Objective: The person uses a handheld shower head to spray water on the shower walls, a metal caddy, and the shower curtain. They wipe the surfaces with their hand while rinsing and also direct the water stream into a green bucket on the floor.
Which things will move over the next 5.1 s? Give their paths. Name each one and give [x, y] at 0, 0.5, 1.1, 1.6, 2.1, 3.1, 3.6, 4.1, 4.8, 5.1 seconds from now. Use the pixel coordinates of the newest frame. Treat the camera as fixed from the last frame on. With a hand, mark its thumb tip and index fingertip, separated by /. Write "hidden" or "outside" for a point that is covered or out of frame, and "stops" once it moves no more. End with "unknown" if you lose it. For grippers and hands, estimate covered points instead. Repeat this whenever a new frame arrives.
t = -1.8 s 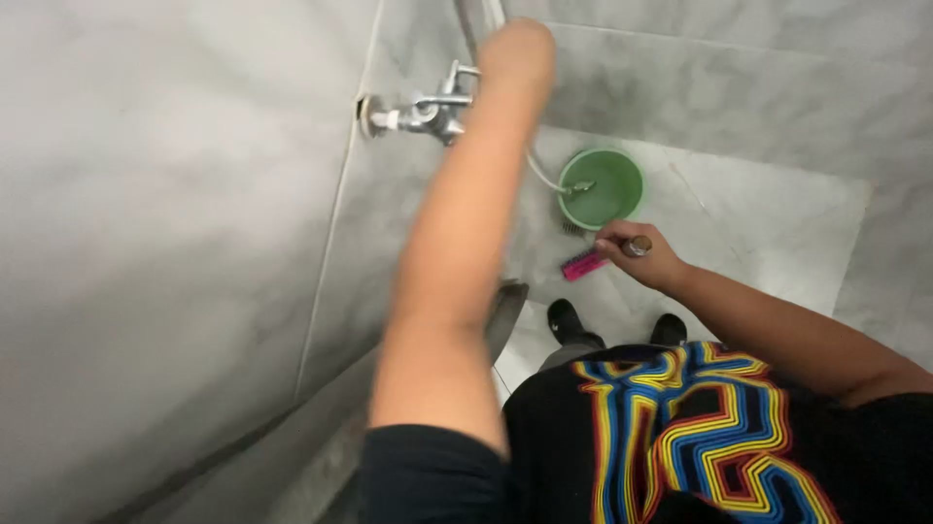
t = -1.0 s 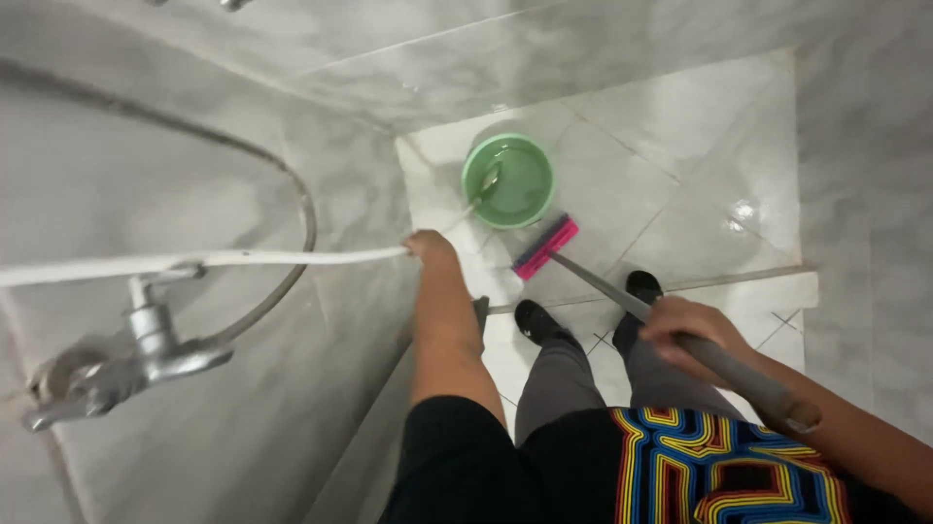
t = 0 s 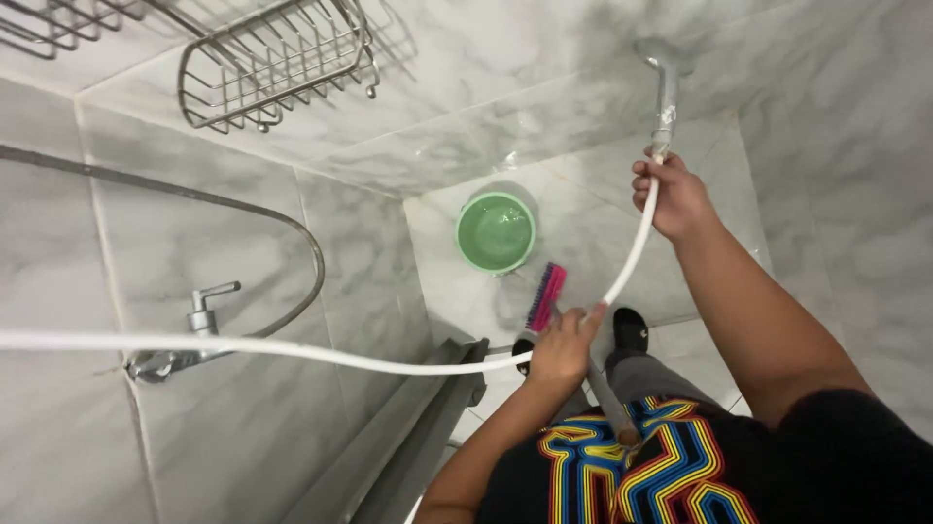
chrome handheld shower head with white hose: [665, 76] outside [290, 188] [180, 227] [337, 112] outside [454, 71] [201, 129] outside outside
pink scrub broom with gray handle: [577, 346] [566, 336] [424, 334] [354, 334] [335, 325] stops
left hand: [584, 336]/[600, 308] [586, 360]/[591, 358] [397, 308]/[389, 303] [318, 313]/[319, 323] [457, 299]/[454, 277] [704, 96]/[676, 47] [555, 170]/[536, 135] [412, 168]/[392, 109] [95, 69]/[89, 15] [228, 114]/[197, 49]
right hand: [650, 161]/[653, 151] [667, 146]/[642, 129] [414, 211]/[419, 201] [343, 241]/[355, 228] [456, 154]/[453, 148] [653, 112]/[667, 85] [512, 188]/[514, 164] [378, 184]/[384, 142] [71, 140]/[17, 96] [169, 133]/[145, 86]

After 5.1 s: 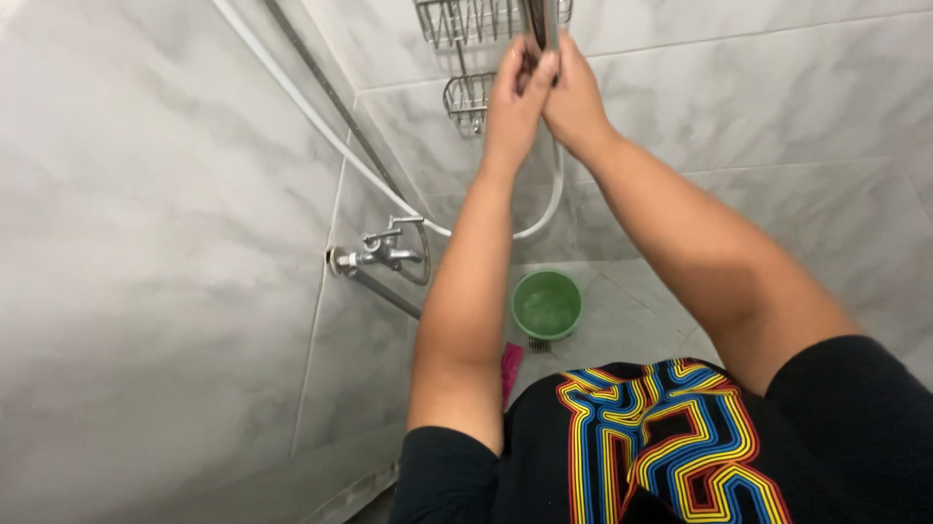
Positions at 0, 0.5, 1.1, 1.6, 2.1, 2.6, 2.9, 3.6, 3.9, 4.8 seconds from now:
chrome handheld shower head with white hose: [542, 15] [734, 17] outside outside [862, 102] [788, 114] [725, 132] [610, 133] [521, 119] [381, 159]
left hand: [550, 68]/[542, 41] [719, 138]/[707, 105] [914, 101]/[908, 75] [909, 184]/[901, 154] [818, 194]/[795, 166] [761, 191]/[743, 164] [727, 205]/[711, 180] [631, 215]/[606, 185] [539, 215]/[524, 178] [402, 215]/[399, 204]
right hand: [533, 62]/[528, 43] [670, 136]/[696, 117] [878, 145]/[909, 106] outside [807, 164]/[826, 162] [733, 170]/[756, 170] [691, 185]/[711, 183] [607, 184]/[621, 177] [533, 168]/[541, 159] [422, 193]/[432, 182]

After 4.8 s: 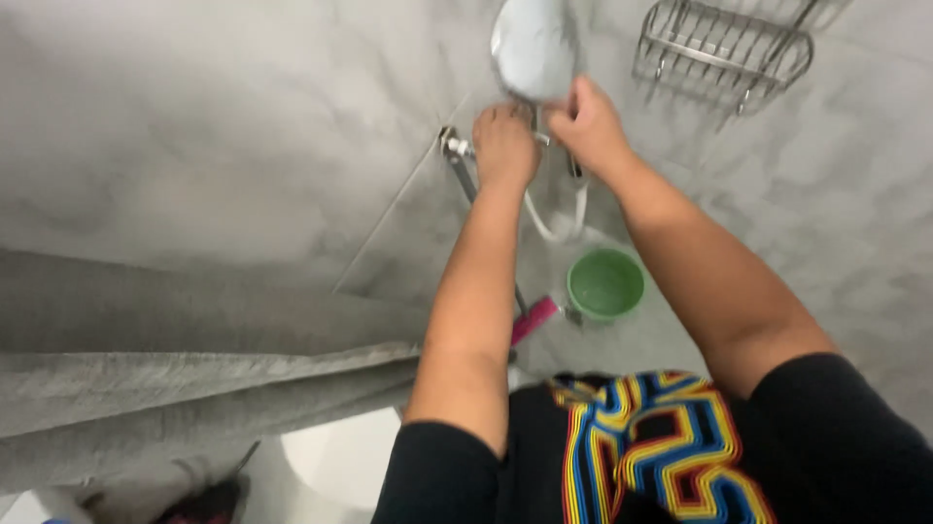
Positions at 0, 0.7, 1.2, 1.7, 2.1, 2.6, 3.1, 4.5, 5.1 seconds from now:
chrome handheld shower head with white hose: [536, 58] [552, 3] [497, 13] [568, 69] [599, 104] [616, 151] [488, 179] [523, 206] [602, 171]
left hand: [524, 129]/[527, 116] [522, 133]/[521, 111] [522, 145]/[530, 117] [525, 142]/[533, 114] [522, 136]/[532, 114] [528, 131]/[513, 120] [421, 245]/[393, 226] [451, 295]/[427, 279] [548, 213]/[553, 202]
right hand: [557, 116]/[573, 110] [542, 4]/[544, 19] [502, 29]/[524, 34] [578, 120]/[588, 115] [599, 141]/[613, 139] [625, 190]/[635, 185] [514, 224]/[524, 211] [543, 235]/[553, 231] [590, 219]/[611, 213]

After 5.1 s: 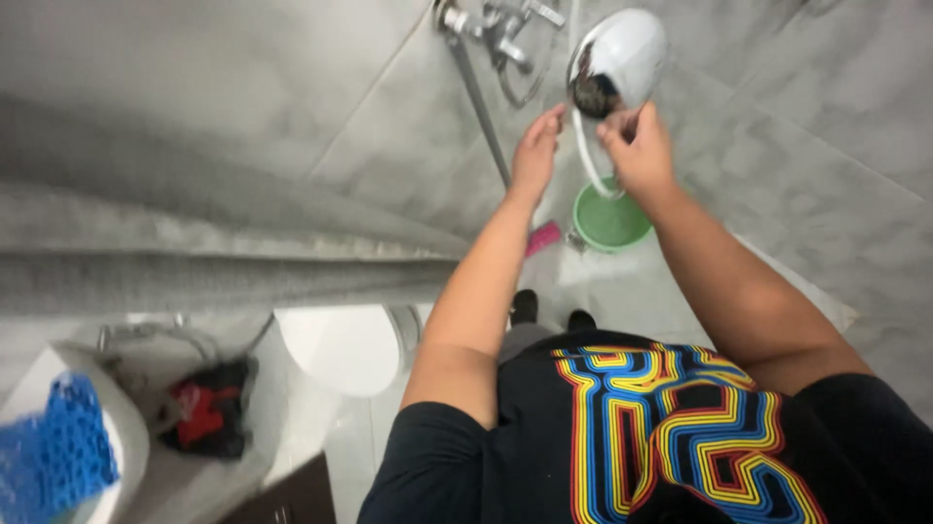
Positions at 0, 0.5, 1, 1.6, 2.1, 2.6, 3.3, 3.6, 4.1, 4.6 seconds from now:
chrome handheld shower head with white hose: [618, 73] [749, 35] outside outside outside outside outside outside outside outside
left hand: [552, 121]/[561, 109] [661, 72]/[678, 58] [713, 126]/[718, 97] [765, 151]/[753, 133] [877, 182]/[924, 138] [919, 254]/outside outside [899, 443]/outside [770, 422]/[836, 421] [797, 480]/[803, 484]
right hand: [595, 131]/[621, 126] [686, 98]/[705, 97] [872, 45]/[858, 3] outside [901, 130]/outside outside outside outside outside outside

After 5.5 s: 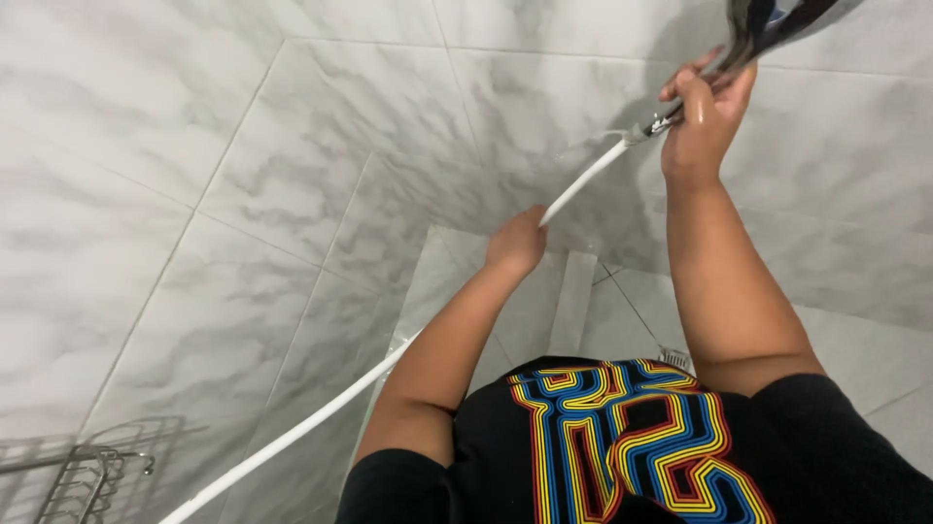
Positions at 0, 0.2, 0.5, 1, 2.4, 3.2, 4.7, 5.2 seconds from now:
chrome handheld shower head with white hose: [770, 23] [757, 31] [655, 31] [474, 85] [376, 120] [414, 104] [255, 251] [201, 273]
left hand: [541, 229]/[541, 217] [534, 225]/[536, 212] [509, 215]/[513, 198] [435, 233]/[438, 215] [384, 226]/[389, 206] [426, 222]/[429, 211] [355, 380]/[359, 362] [339, 403]/[334, 389]
right hand: [689, 78]/[711, 51] [680, 86]/[697, 68] [602, 87]/[621, 50] [458, 119]/[462, 100] [367, 111]/[368, 105] [404, 116]/[407, 96] [278, 281]/[273, 269] [240, 318]/[233, 304]

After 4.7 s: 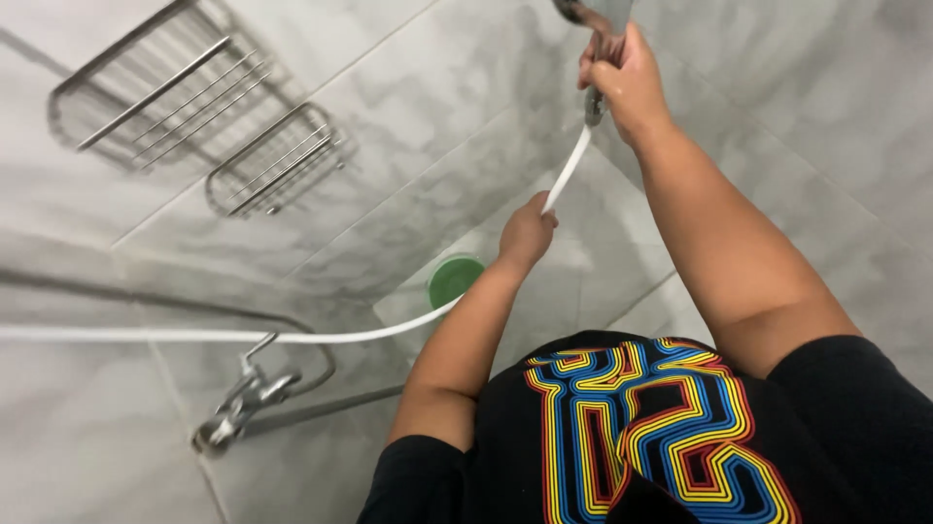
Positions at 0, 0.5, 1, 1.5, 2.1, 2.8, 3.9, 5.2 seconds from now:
chrome handheld shower head with white hose: [601, 20] [537, 10] outside [518, 5] [398, 80] [485, 18] [460, 54] [255, 102]
left hand: [546, 216]/[554, 203] [505, 228]/[505, 214] [515, 212]/[512, 203] [538, 144]/[517, 118] [483, 175]/[467, 153] [526, 135]/[515, 113] [521, 156]/[503, 144] [216, 146]/[170, 96]
right hand: [590, 68]/[598, 53] [529, 83]/[532, 65] [539, 66]/[541, 28] [510, 95]/[525, 83] [439, 176]/[457, 161] [493, 124]/[504, 117] [482, 146]/[493, 143] [250, 136]/[252, 110]

